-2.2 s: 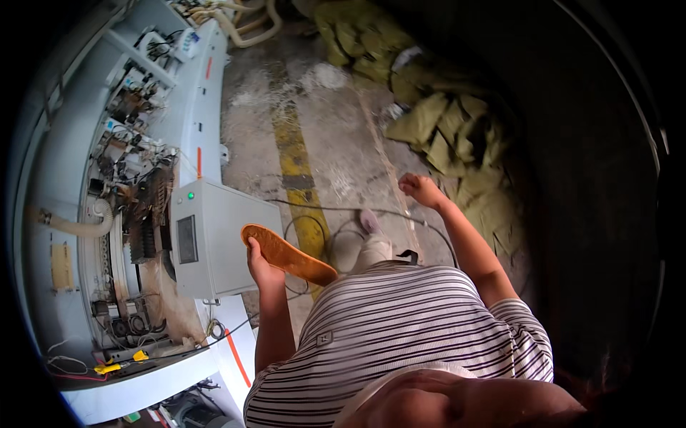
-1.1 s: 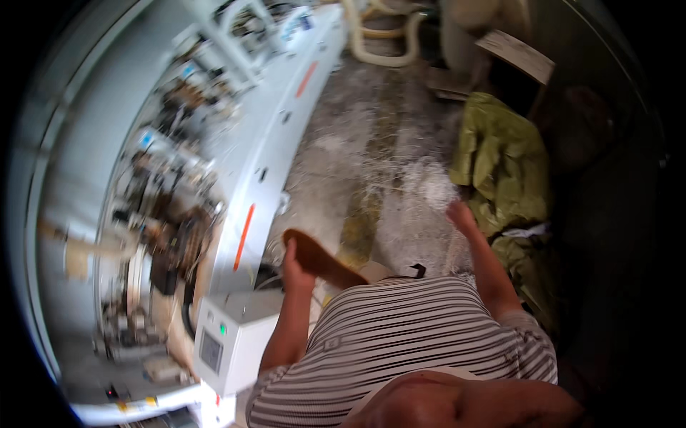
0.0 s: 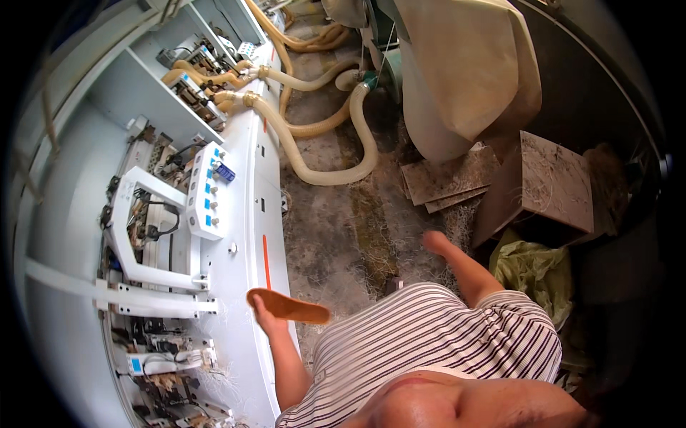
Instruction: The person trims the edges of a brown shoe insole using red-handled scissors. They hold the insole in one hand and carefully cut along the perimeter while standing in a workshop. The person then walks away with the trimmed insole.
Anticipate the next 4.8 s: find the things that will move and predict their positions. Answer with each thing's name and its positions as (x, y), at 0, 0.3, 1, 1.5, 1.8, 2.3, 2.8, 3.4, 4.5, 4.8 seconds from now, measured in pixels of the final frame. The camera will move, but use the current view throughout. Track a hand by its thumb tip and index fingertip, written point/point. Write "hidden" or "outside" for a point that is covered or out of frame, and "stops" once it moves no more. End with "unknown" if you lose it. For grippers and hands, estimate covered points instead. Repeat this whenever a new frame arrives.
brown shoe insole: (288, 307) (288, 335) (262, 120) (250, 82) (264, 67) (272, 39) (276, 25) (261, 23) outside outside
left hand: (254, 296)/(258, 291) (277, 323)/(274, 328) (256, 110)/(259, 112) (236, 75)/(239, 80) (250, 64)/(254, 66) (263, 37)/(269, 39) (276, 24)/(279, 25) (262, 21)/(264, 25) outside outside
right hand: (425, 242)/(424, 242) (340, 190)/(342, 190) (386, 155)/(389, 156) (317, 70)/(318, 73) (284, 55)/(286, 58) (279, 40)/(279, 43) (295, 31)/(296, 33) (321, 15)/(323, 16) outside outside

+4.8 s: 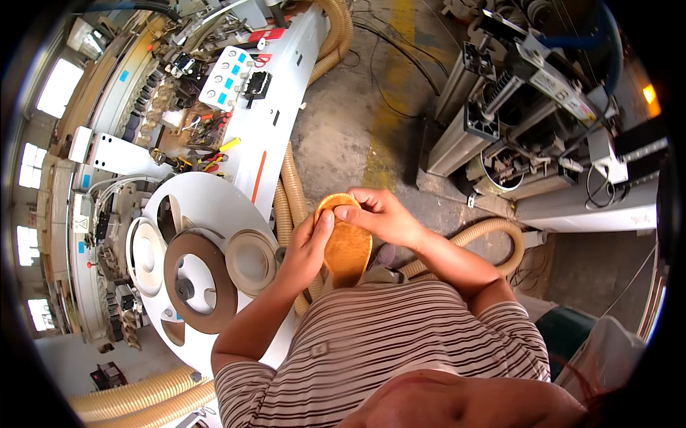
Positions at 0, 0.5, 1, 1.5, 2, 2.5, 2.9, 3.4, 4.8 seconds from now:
brown shoe insole: (345, 242) (348, 87) (251, 66) (258, 68) (252, 78) (233, 57) (229, 58) (228, 58) (235, 46)
red-handled scissors: hidden (258, 58) (258, 58) (254, 61) (264, 56) (223, 18) (220, 25) (221, 26) (226, 14)
left hand: (326, 212)/(342, 207) (344, 85)/(356, 80) (246, 63)/(249, 63) (256, 61)/(256, 76) (241, 79)/(245, 84) (225, 55)/(215, 60) (221, 57)/(214, 59) (221, 56)/(215, 59) (228, 45)/(223, 45)
right hand: (340, 213)/(335, 216) (346, 56)/(341, 65) (302, 61)/(302, 65) (262, 73)/(262, 72) (272, 68)/(271, 70) (242, 43)/(227, 32) (237, 49)/(223, 38) (239, 50)/(226, 39) (245, 41)/(227, 29)

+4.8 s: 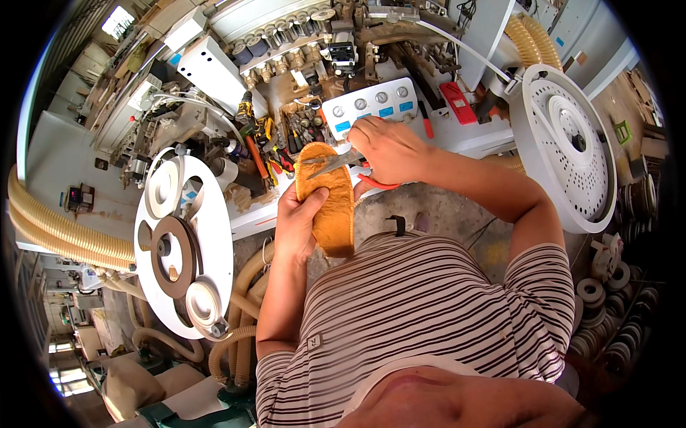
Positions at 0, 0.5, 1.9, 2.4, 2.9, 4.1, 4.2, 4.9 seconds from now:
brown shoe insole: (329, 200) (331, 206) (302, 240) (302, 235) (306, 231) (275, 210) (274, 209) (288, 221)
red-handled scissors: (354, 159) (351, 165) (304, 204) (302, 199) (306, 194) (266, 144) (262, 142) (304, 171)
left hand: (324, 189)/(326, 172) (328, 194)/(332, 177) (296, 229)/(294, 212) (296, 224)/(295, 207) (299, 217)/(300, 203) (252, 193)/(259, 183) (250, 191)/(256, 180) (277, 204)/(273, 189)
right hand: (356, 192)/(363, 144) (357, 186)/(361, 147) (329, 212)/(324, 182) (319, 209)/(320, 177) (327, 206)/(327, 173) (257, 185)/(272, 169) (255, 186)/(269, 170) (303, 180)/(308, 157)

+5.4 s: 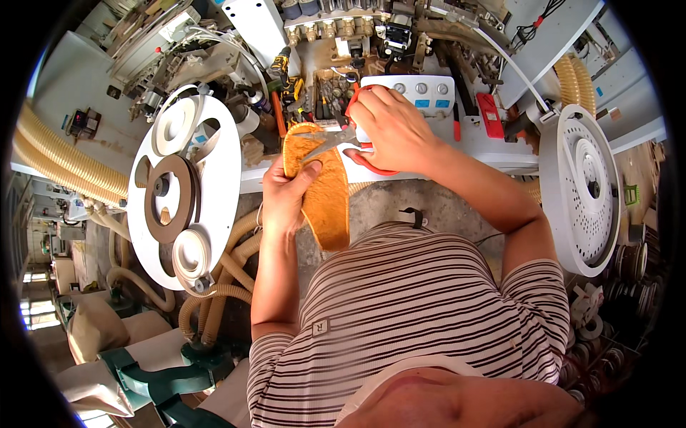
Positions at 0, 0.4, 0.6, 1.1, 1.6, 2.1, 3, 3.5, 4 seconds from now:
brown shoe insole: (320, 186) (321, 190) (324, 193) (333, 197) stops
red-handled scissors: (348, 137) (348, 139) (353, 141) (362, 146) (361, 144) (359, 145) (364, 136) (356, 107) (345, 117)
left hand: (316, 165)/(314, 147) (319, 167)/(319, 150) (322, 170)/(324, 150) (334, 175)/(336, 153) (340, 173)/(341, 153) (341, 172)/(344, 153) (333, 170)/(335, 150) (309, 153)/(322, 143) (330, 164)/(331, 146)
right hand: (354, 150)/(359, 118) (352, 159)/(361, 122) (359, 168)/(369, 125) (367, 169)/(374, 129) (366, 155)/(371, 125) (369, 149)/(370, 124) (361, 146)/(373, 131) (337, 147)/(351, 134) (334, 151)/(345, 138)

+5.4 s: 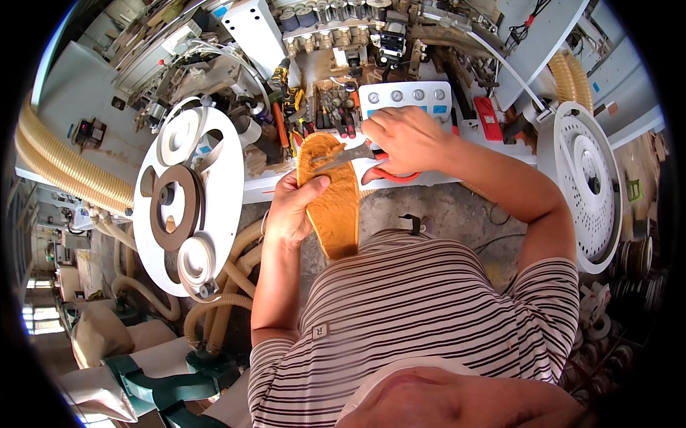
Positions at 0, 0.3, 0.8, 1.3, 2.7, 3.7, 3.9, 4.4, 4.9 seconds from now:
brown shoe insole: (332, 197) (336, 197) (338, 197) (343, 197) (336, 197) (335, 200) (337, 201) (343, 200) (345, 203)
red-handled scissors: (366, 152) (368, 154) (367, 154) (365, 153) (350, 132) (362, 158) (366, 158) (372, 156) (372, 157)
left hand: (325, 180)/(330, 161) (331, 179)/(336, 161) (334, 182)/(339, 164) (341, 178)/(345, 160) (332, 167)/(335, 155) (338, 186)/(338, 161) (340, 188)/(341, 163) (347, 187)/(348, 162) (348, 192)/(350, 166)
right hand: (370, 179)/(381, 135) (373, 183)/(384, 137) (376, 185)/(382, 138) (373, 159)/(377, 134) (342, 162)/(354, 147) (374, 166)/(372, 141) (375, 166)/(377, 141) (379, 184)/(382, 137) (380, 169)/(382, 138)

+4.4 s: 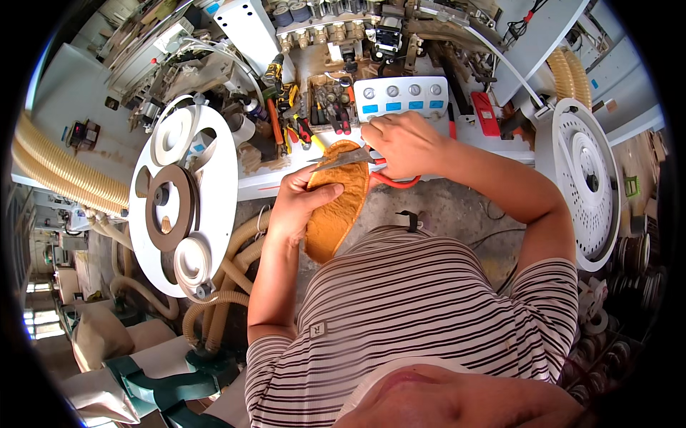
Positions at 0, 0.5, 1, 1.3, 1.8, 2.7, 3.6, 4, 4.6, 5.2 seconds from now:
red-handled scissors: (367, 155) (367, 156) (365, 157) (355, 152) (355, 154) (345, 122) (352, 159) (355, 159) (363, 164) (366, 165)
left hand: (341, 189)/(342, 162) (342, 193)/(344, 167) (340, 194)/(342, 168) (332, 193)/(332, 167) (333, 194)/(334, 168) (324, 168)/(334, 162) (323, 182)/(324, 166) (323, 180)/(327, 163) (331, 185)/(335, 169) (334, 189)/(338, 173)
right hand: (374, 184)/(377, 136) (375, 169)/(377, 137) (378, 153)/(375, 136) (368, 156)/(364, 136) (359, 165)/(364, 140) (329, 155)/(344, 144) (368, 168)/(361, 140) (364, 171)/(366, 141) (371, 190)/(375, 145) (372, 171)/(375, 149)

